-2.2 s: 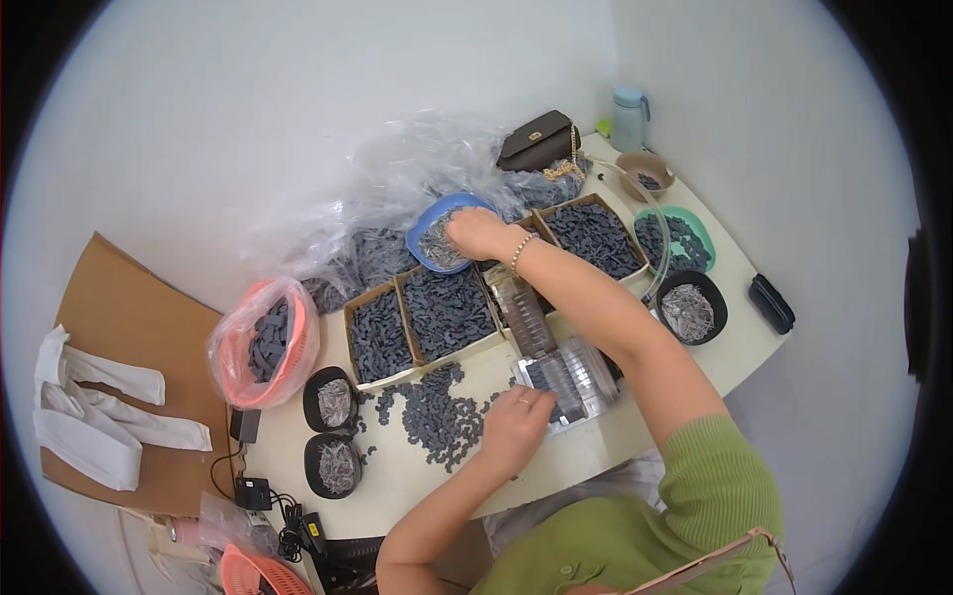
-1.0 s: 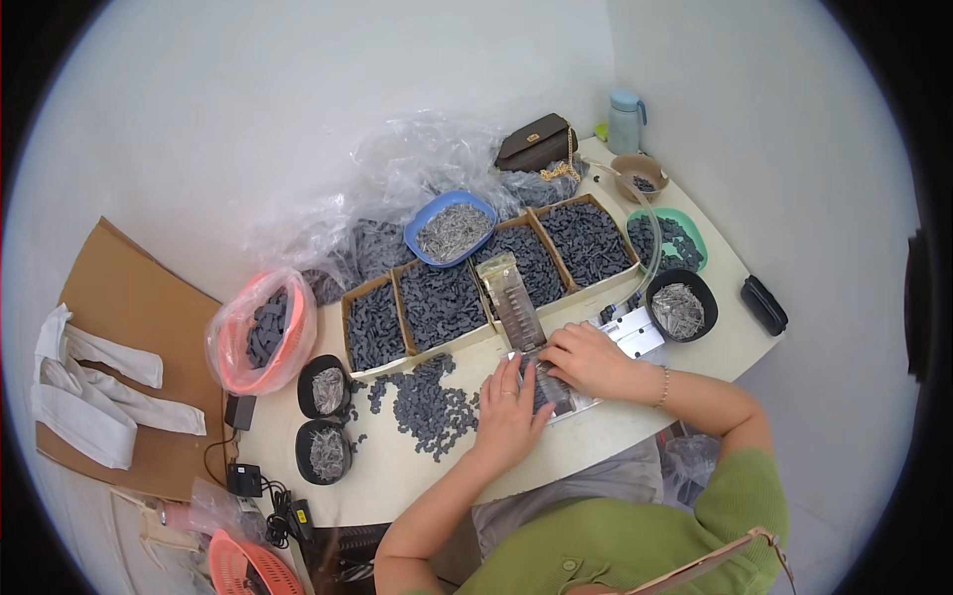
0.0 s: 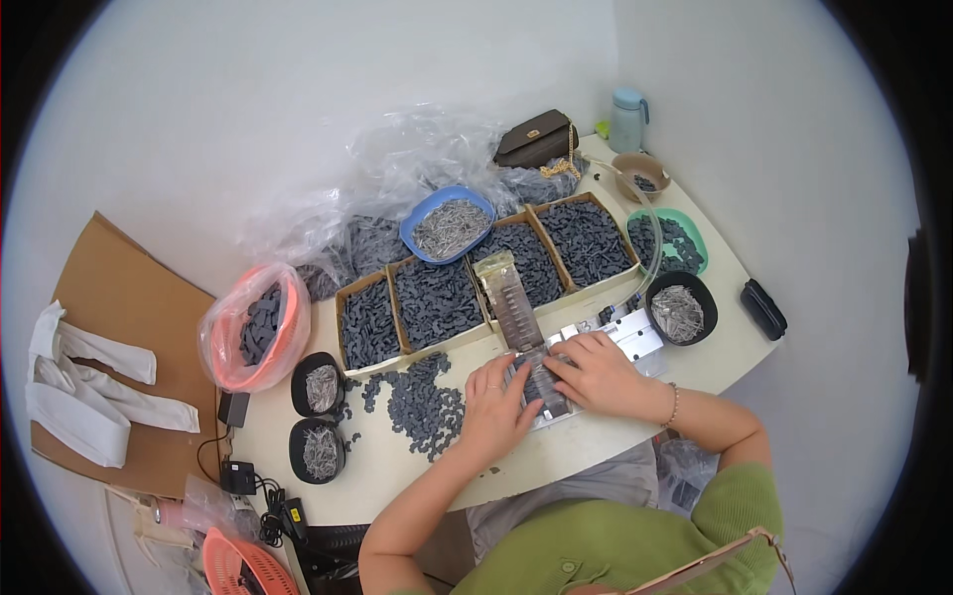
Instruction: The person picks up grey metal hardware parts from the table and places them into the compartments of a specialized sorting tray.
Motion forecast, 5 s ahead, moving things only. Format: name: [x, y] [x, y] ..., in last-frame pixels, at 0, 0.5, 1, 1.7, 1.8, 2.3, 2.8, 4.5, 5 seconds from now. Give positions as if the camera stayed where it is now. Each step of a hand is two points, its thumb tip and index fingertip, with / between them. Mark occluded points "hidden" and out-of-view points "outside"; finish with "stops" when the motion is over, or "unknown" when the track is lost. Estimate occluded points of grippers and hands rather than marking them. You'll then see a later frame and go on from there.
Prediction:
assembled strip of grey links: [533, 387] [533, 387] [533, 387] [533, 387] [533, 387] [533, 387] [533, 387] [522, 376] [377, 328]
left hand: [538, 403]/[529, 366] [545, 415]/[530, 367] [543, 414]/[530, 364] [550, 433]/[543, 389] [553, 432]/[543, 388] [558, 437]/[542, 393] [542, 425]/[520, 375] [532, 418]/[532, 406] [524, 406]/[524, 401]
right hand: [559, 391]/[548, 361] [563, 404]/[555, 368] [559, 402]/[548, 363] [567, 386]/[554, 371] [562, 382]/[550, 370] [532, 343]/[538, 335] [484, 253]/[488, 238] [604, 246]/[591, 232] [582, 244]/[577, 230]

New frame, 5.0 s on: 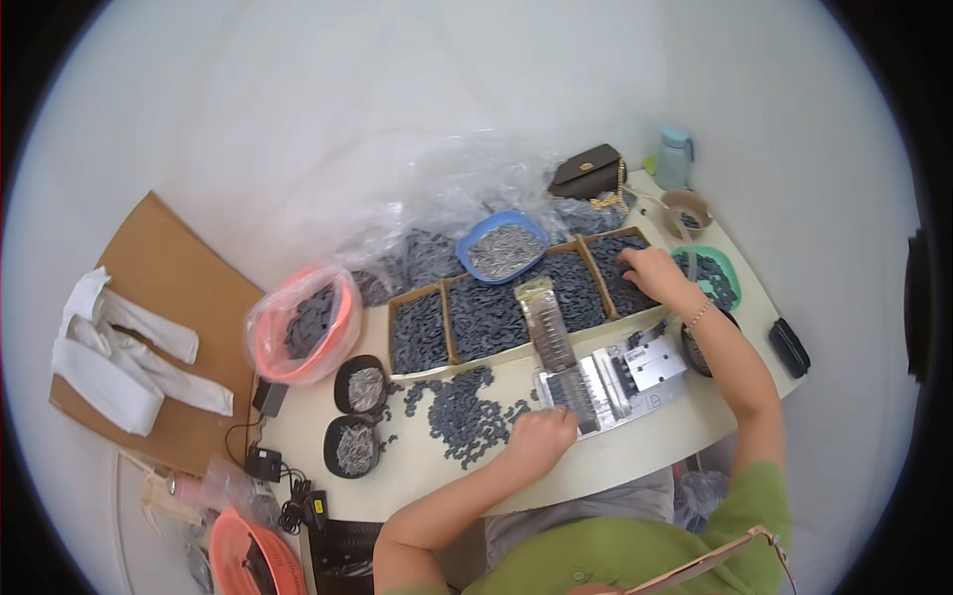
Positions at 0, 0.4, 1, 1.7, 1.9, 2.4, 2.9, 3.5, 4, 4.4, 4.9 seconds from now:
assembled strip of grey links: [441, 340] [348, 292] hidden hidden hidden hidden hidden hidden hidden hidden hidden
left hand: [559, 425]/[559, 420] [342, 302]/[338, 297] [415, 330]/[414, 331] [563, 436]/[562, 425] [564, 438]/[563, 428] [495, 335]/[493, 326] [548, 395]/[555, 386] [551, 446]/[562, 428] [514, 401]/[517, 396] [553, 423]/[548, 419] [554, 439]/[554, 423]
right hand: [627, 277]/[623, 263] [630, 271]/[629, 267] [585, 372]/[575, 360] [585, 404]/[568, 397] [579, 414]/[568, 405] [582, 451]/[570, 438] [570, 300]/[566, 297] [578, 423]/[566, 412] [552, 402]/[552, 392] [528, 391]/[525, 383] [577, 412]/[570, 401]

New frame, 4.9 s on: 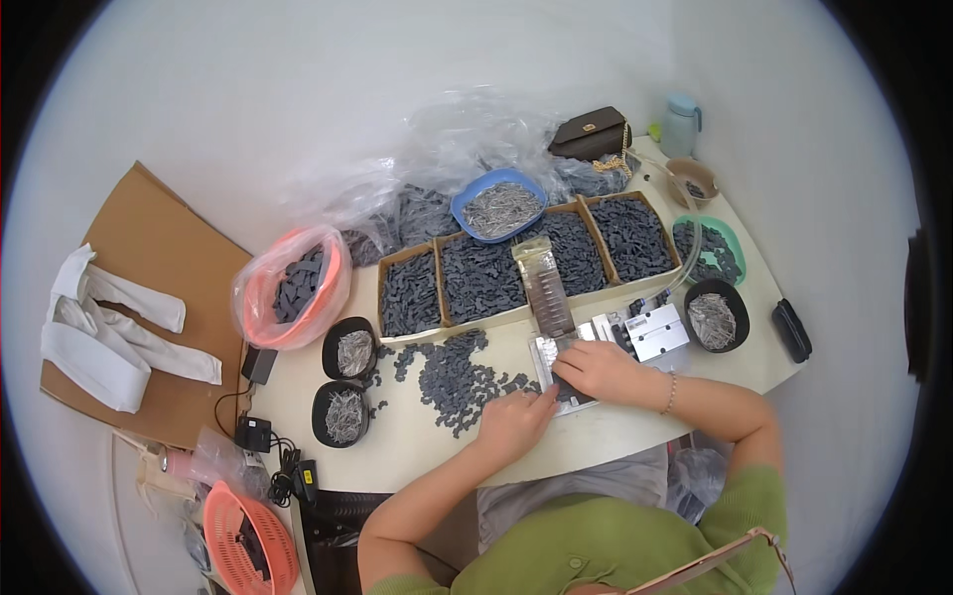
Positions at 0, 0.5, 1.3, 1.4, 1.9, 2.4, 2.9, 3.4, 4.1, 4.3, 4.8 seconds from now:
left hand: [549, 408]/[550, 391] [443, 391]/[401, 360] [494, 353]/[495, 341] [498, 348]/[501, 338] [492, 389]/[494, 378] [514, 378]/[513, 373] [543, 369]/[551, 353] [565, 417]/[550, 364] [550, 430]/[532, 377] [387, 416]/[365, 392] [337, 414]/[331, 413]
right hand: [573, 380]/[567, 368] [563, 384]/[553, 370] [567, 354]/[563, 349] [569, 362]/[561, 354] [548, 397]/[536, 380] [563, 361]/[553, 353] [645, 315]/[626, 299] [702, 249]/[704, 241] [569, 354]/[561, 345] [563, 368]/[553, 359] [704, 321]/[706, 308]

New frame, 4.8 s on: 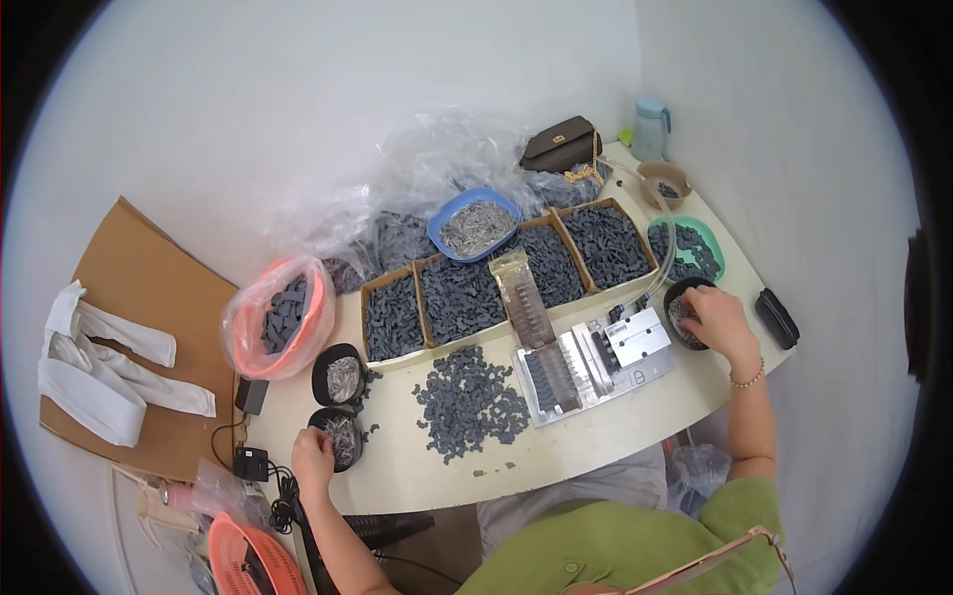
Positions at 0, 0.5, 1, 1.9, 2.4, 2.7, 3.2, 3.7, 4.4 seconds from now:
left hand: [330, 440]/[325, 440] [324, 433]/[323, 435] [551, 403]/[549, 397] [541, 406]/[520, 354] [343, 385]/[340, 380] [338, 383]/[332, 382] [474, 379]/[471, 382] [552, 405]/[552, 388] [554, 399]/[530, 357]
right hand: [685, 319]/[685, 306] [696, 314]/[699, 309] [687, 310]/[688, 301] [577, 382]/[563, 369] [482, 244]/[481, 241] [486, 246]/[486, 242] [488, 234]/[487, 232] [527, 281]/[531, 281] [566, 377]/[555, 353]

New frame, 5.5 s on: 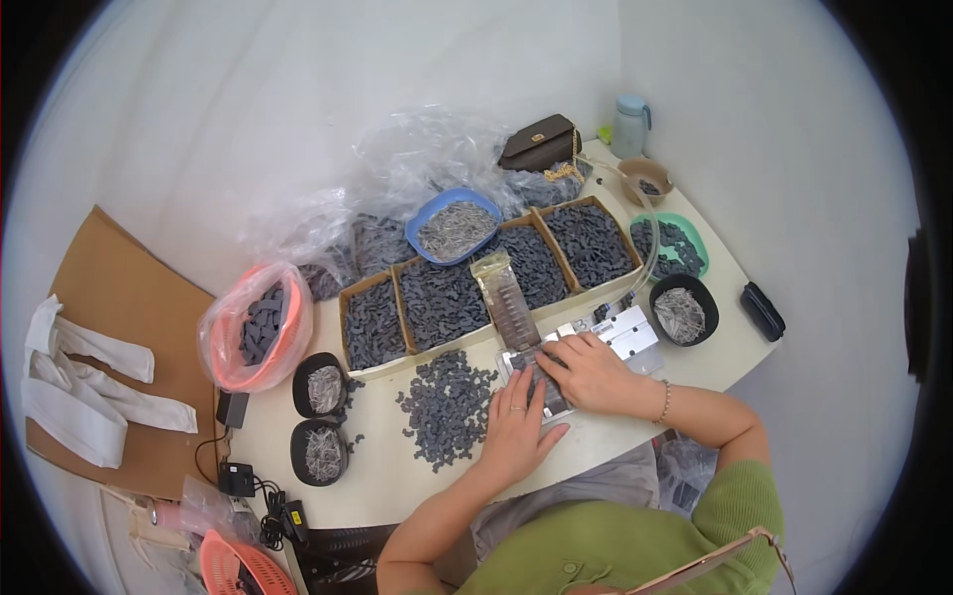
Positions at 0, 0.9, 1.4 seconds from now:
left hand: [561, 426]/[541, 381] [551, 409]/[534, 373] [556, 416]/[535, 377]
right hand: [562, 381]/[542, 355] [554, 372]/[540, 352] [519, 320]/[523, 313]

